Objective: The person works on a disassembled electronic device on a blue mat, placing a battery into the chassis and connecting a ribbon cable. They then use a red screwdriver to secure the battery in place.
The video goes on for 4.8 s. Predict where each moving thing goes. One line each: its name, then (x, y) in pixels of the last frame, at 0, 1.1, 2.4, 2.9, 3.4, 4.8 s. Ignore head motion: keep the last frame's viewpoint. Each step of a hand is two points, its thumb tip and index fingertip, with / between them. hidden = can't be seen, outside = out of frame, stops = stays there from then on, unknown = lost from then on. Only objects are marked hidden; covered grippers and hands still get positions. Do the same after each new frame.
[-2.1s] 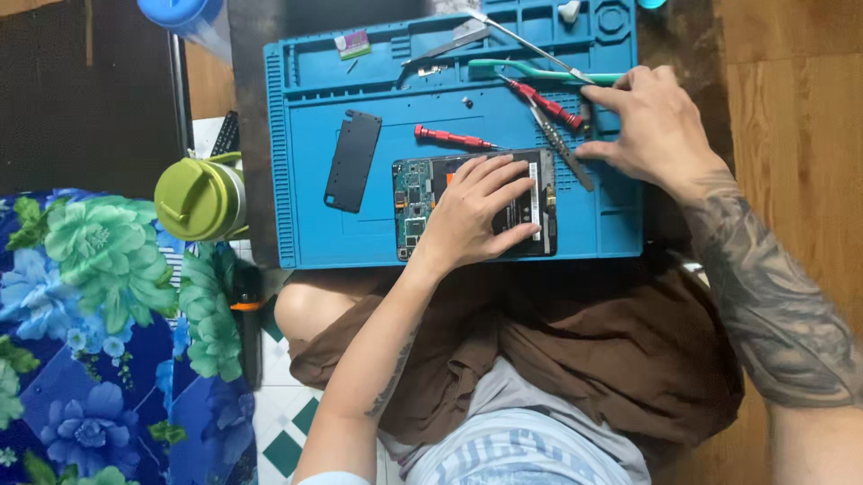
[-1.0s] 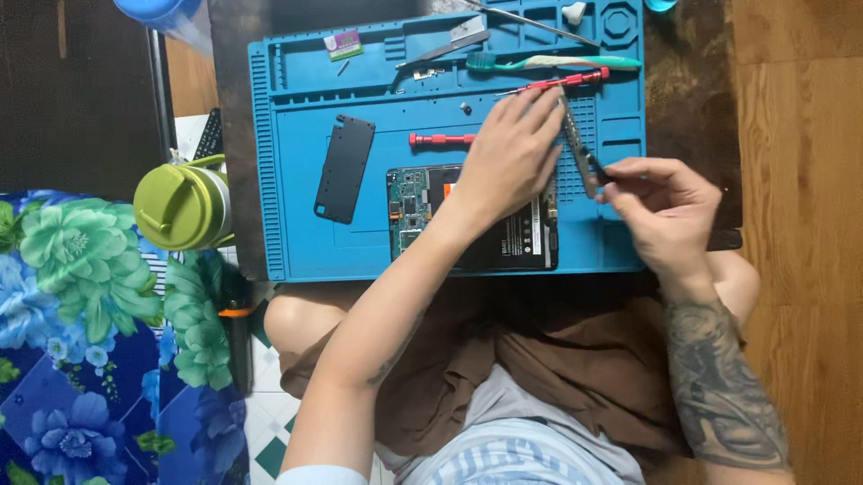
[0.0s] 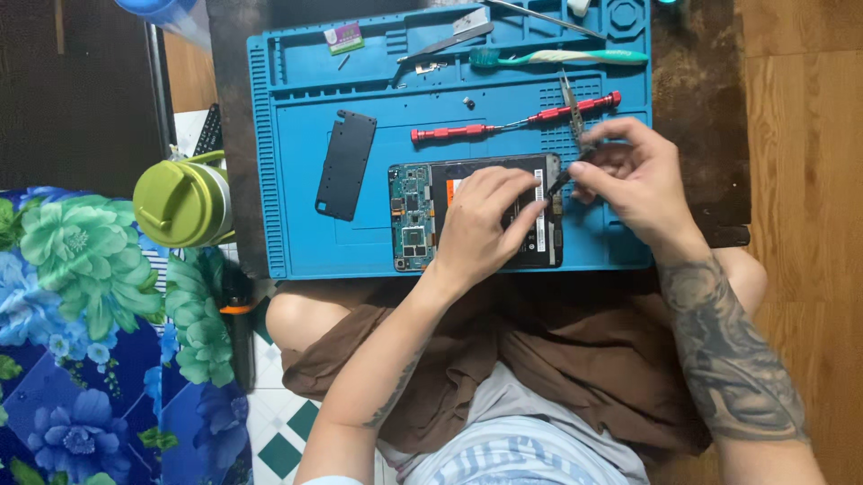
red screwdriver with thick handle: (456, 131) (456, 131) (456, 131) (456, 131) (456, 131) (539, 25)
narrow black plastic cover strip: (564, 179) (557, 181) (560, 187) (558, 198) (560, 197) (560, 209)
left hand: (541, 202)/(541, 181) (559, 227)/(560, 193) (560, 235)/(562, 192) (563, 230)/(564, 205) (564, 234)/(563, 212) (564, 274)/(563, 212)
right hand: (574, 168)/(582, 132) (558, 170)/(555, 132) (564, 165)/(563, 147) (558, 162)/(556, 148) (563, 173)/(564, 160) (528, 43)/(528, 39)

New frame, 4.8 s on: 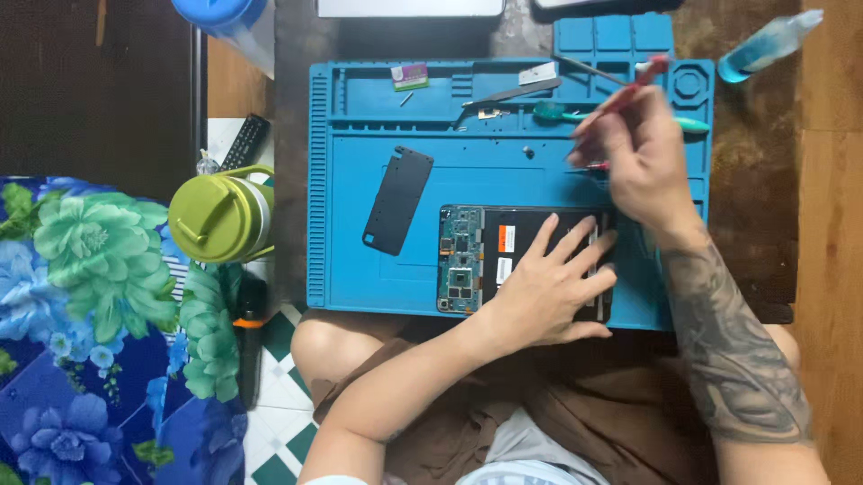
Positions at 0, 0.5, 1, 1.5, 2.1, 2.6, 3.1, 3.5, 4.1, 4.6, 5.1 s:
red screwdriver with thick handle: (618, 100) (618, 120) (653, 218) (649, 224) (651, 225) (647, 227) (653, 226) (651, 223) (652, 222) (690, 215) (676, 210)
left hand: (607, 334)/(613, 274) (611, 341)/(614, 273) (579, 249)/(580, 238) (573, 243)/(578, 240) (560, 238)/(568, 234) (567, 240)/(570, 235) (569, 239)/(571, 235) (572, 242)/(578, 238) (575, 243)/(577, 241) (613, 301)/(609, 245) (614, 306)/(611, 247)
right hand: (602, 113)/(602, 109) (596, 122)/(609, 110) (646, 213)/(664, 207) (637, 225)/(653, 215) (641, 223)/(657, 213) (633, 226)/(652, 215) (642, 223)/(659, 215) (643, 223)/(659, 215) (643, 222)/(657, 214) (667, 218)/(760, 187) (648, 216)/(731, 191)

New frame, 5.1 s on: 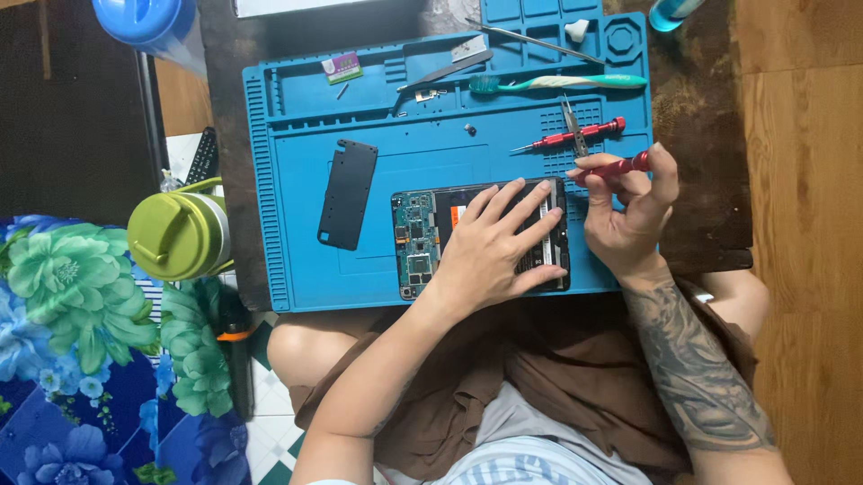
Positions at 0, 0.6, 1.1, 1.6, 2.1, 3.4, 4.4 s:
red screwdriver with thick handle: (614, 168) (580, 158) (581, 162) (596, 167) (587, 158) (486, 105) (600, 209)
left hand: (567, 272)/(559, 214) (568, 273)/(559, 214) (566, 273)/(556, 215) (568, 273)/(557, 217) (568, 271)/(557, 214) (560, 299)/(545, 224) (524, 224)/(520, 213)
right hand: (589, 178)/(659, 142) (555, 184)/(590, 134) (545, 182)/(598, 129) (554, 170)/(611, 136) (555, 170)/(569, 131) (450, 125)/(463, 112) (569, 209)/(598, 197)

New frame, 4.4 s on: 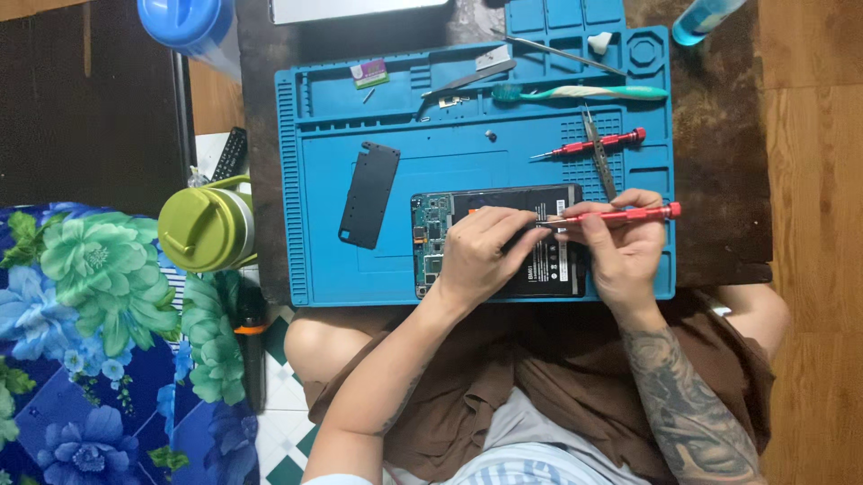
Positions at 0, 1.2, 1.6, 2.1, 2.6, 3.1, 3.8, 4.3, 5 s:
red screwdriver with thick handle: (618, 217) (663, 208) (638, 189) (612, 190) (615, 207) (613, 207) (613, 208) (610, 212) (647, 219)
left hand: (542, 229)/(538, 218) (552, 238)/(533, 199) (548, 230)/(529, 194) (547, 232)/(533, 200) (548, 229)/(541, 215) (538, 225)/(536, 222) (538, 223)/(538, 220) (539, 223)/(537, 222) (577, 285)/(577, 226)
right hand: (587, 216)/(616, 205) (626, 198)/(667, 186) (593, 201)/(697, 159) (577, 196)/(645, 172) (581, 219)/(648, 190) (582, 217)/(645, 188) (583, 216)/(645, 187) (577, 223)/(638, 193) (608, 225)/(695, 192)

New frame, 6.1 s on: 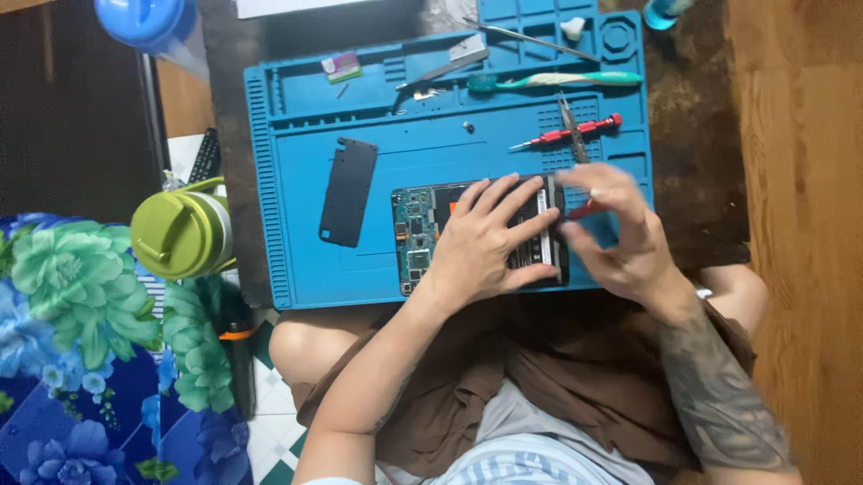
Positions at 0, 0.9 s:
red screwdriver with thick handle: (585, 209) (564, 213)
right hand: (553, 220)/(583, 190) (551, 217)/(560, 194)

